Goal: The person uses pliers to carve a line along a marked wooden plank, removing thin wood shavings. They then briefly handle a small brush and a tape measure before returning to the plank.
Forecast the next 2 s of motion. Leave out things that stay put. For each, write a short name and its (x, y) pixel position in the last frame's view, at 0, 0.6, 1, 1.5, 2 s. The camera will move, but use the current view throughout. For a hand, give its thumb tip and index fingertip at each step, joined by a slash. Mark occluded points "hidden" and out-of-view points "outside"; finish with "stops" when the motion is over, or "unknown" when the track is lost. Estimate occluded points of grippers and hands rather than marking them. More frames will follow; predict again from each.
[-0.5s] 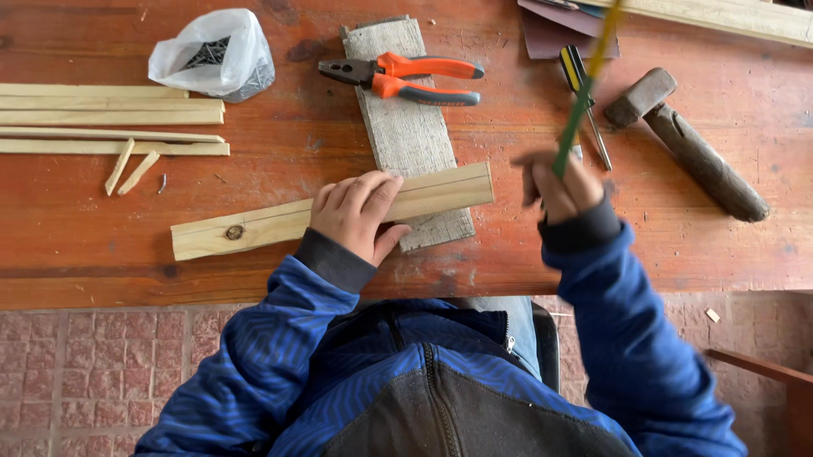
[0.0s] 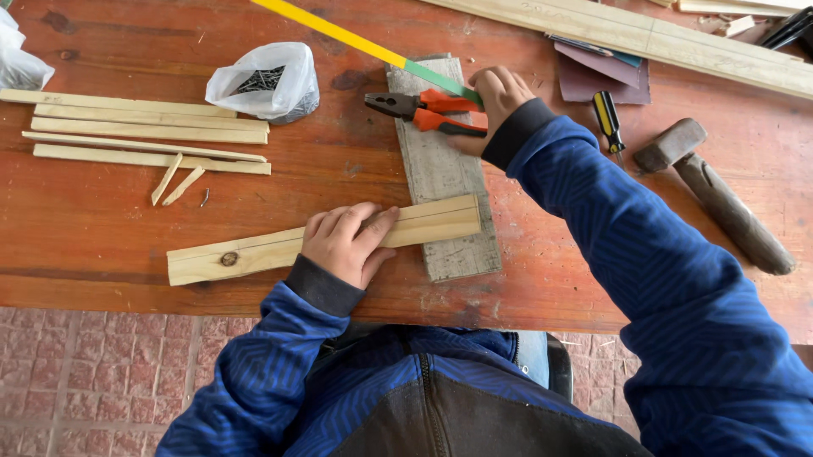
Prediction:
yellow and green hacksaw blade: (368, 47) (550, 62) (579, 65) (577, 82) (580, 125)
orange-handled pliers: (428, 110) (524, 126) (546, 117) stops
marked pale wooden plank with a knot: (324, 240) (326, 238) (324, 239) (349, 239) (350, 237)
left hand: (396, 247)/(394, 210) (405, 250)/(408, 213) (416, 272)/(437, 256) (461, 271)/(463, 245) (451, 233)/(459, 198)
right hand: (451, 134)/(474, 87) (536, 159)/(584, 143) (549, 145)/(595, 130) (602, 145)/(606, 153) (573, 228)/(558, 247)

